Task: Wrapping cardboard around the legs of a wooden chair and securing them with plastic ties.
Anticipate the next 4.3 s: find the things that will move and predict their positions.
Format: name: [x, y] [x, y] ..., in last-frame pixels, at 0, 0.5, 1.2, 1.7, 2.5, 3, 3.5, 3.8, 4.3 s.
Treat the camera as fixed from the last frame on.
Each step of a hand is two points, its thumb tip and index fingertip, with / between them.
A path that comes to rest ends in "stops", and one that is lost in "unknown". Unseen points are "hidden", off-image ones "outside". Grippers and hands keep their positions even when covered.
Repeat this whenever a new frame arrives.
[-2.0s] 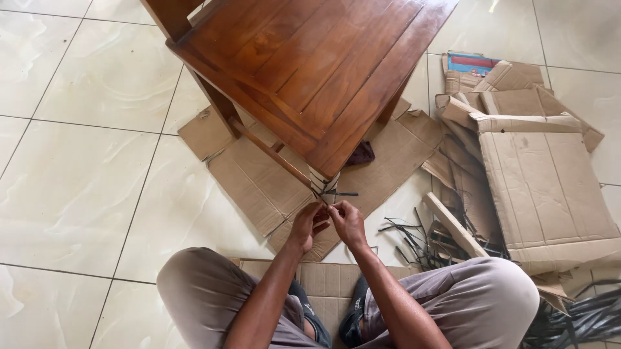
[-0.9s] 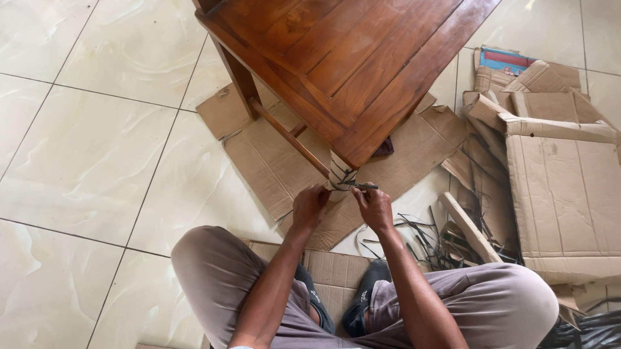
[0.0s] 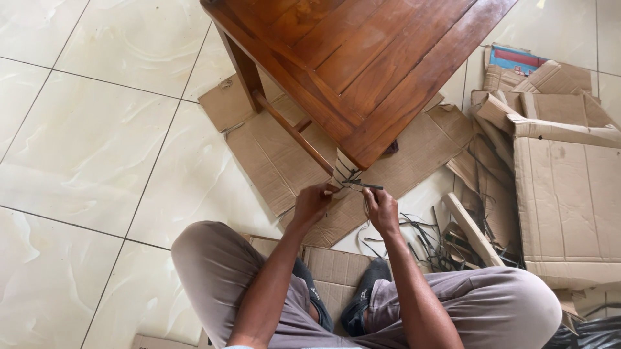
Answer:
left hand: [332, 194]/[337, 193] [351, 205]/[349, 198] [345, 207]/[350, 202] [341, 189]/[340, 190] [344, 191]/[344, 193] [346, 191]/[345, 193] [348, 198]/[348, 196] stops
right hand: [366, 191]/[365, 196] [347, 200]/[348, 208] [351, 194]/[353, 194] [349, 196]/[348, 194] [352, 193]/[353, 191] [352, 197]/[348, 194] [350, 200]/[347, 195] [351, 198]/[355, 199] [357, 188]/[356, 189]

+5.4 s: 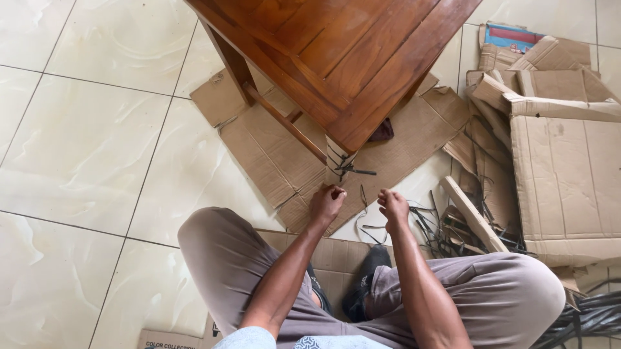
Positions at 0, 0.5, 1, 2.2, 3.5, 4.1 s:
black plastic tie: [361, 218] [369, 206] [346, 210] [355, 172] [317, 168] [314, 168]
left hand: [344, 195]/[343, 194] [339, 216]/[337, 215] [343, 207]/[341, 209] [316, 175]/[318, 177] [323, 176]/[327, 168] [324, 177]/[320, 179]
right hand: [384, 189]/[383, 190] [362, 234]/[361, 221] [351, 211]/[348, 207] [400, 175]/[401, 184] [355, 163]/[354, 166] [357, 174]/[358, 176]

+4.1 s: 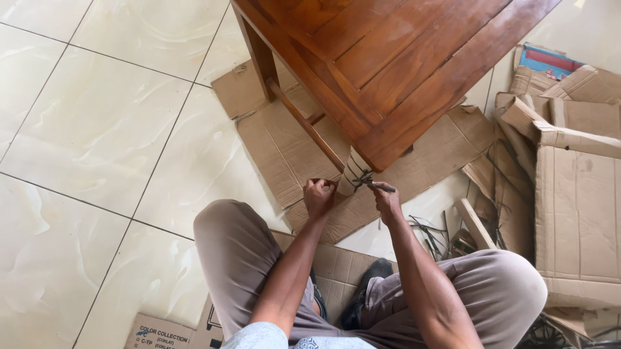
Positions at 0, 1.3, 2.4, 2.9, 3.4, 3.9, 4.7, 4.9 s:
black plastic tie: [338, 182] [349, 201] stops
left hand: [336, 184]/[332, 185] [354, 202]/[350, 201] [349, 210]/[349, 203] [352, 207]/[350, 203] [346, 196]/[348, 196] [347, 196]/[346, 198] [348, 207]/[345, 209] [350, 203]/[346, 203]
right hand: [370, 184]/[371, 186] [346, 225]/[343, 220] [357, 210]/[350, 200] [354, 206]/[353, 203] [352, 204]/[354, 203] [357, 201]/[358, 198] [354, 205]/[355, 199] [359, 201]/[361, 198]

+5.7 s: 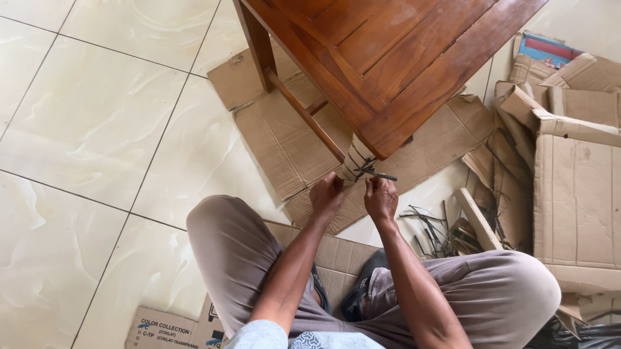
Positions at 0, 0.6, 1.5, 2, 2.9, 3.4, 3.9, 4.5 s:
right hand: [369, 180]/[371, 183] [353, 189]/[352, 183] [351, 187]/[351, 184] [354, 186]/[358, 182] [349, 189]/[350, 184] [351, 189]/[351, 184] [350, 189]/[352, 184] [363, 181]/[365, 184]

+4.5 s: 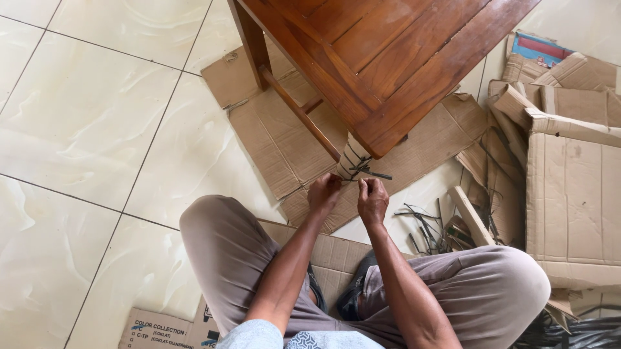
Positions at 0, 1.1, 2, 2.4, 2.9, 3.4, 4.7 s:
black plastic tie: hidden hidden [405, 205] [393, 206] [334, 219] [352, 203] hidden
left hand: [341, 183]/[342, 181] [341, 210]/[343, 208] [344, 217]/[346, 216] [347, 212]/[349, 210] [336, 187]/[341, 194] [352, 213]/[351, 219] [317, 166]/[333, 152]
right hand: [360, 180]/[363, 183] [387, 189]/[390, 185] [389, 222]/[392, 204] [382, 214]/[382, 205] [338, 229]/[336, 231] [357, 197]/[356, 195] [348, 169]/[345, 161]

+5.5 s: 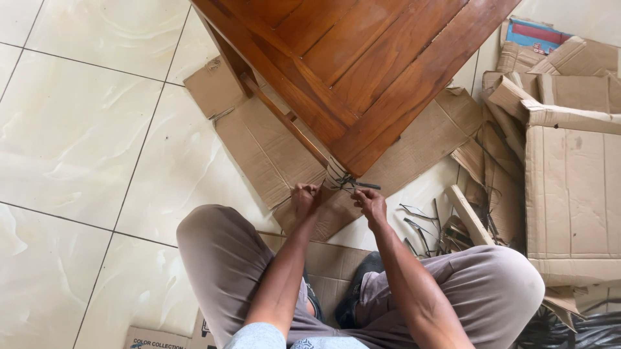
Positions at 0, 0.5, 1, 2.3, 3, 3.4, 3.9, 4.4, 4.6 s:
black plastic tie: [325, 186] [328, 192] [328, 194] [336, 203] [336, 204] [335, 201] [335, 196] stops
left hand: [322, 188]/[319, 190] [330, 197]/[327, 196] [329, 203]/[323, 203] [338, 204]/[336, 201] [337, 208]/[335, 205] [333, 201]/[333, 206] [334, 206]/[336, 207] [334, 200]/[333, 194] [336, 197]/[334, 195]
right hand: [355, 192]/[357, 191] [343, 209]/[343, 211] [345, 209]/[346, 204] [336, 216]/[335, 217] [341, 205]/[342, 205] [336, 200]/[336, 197] stops

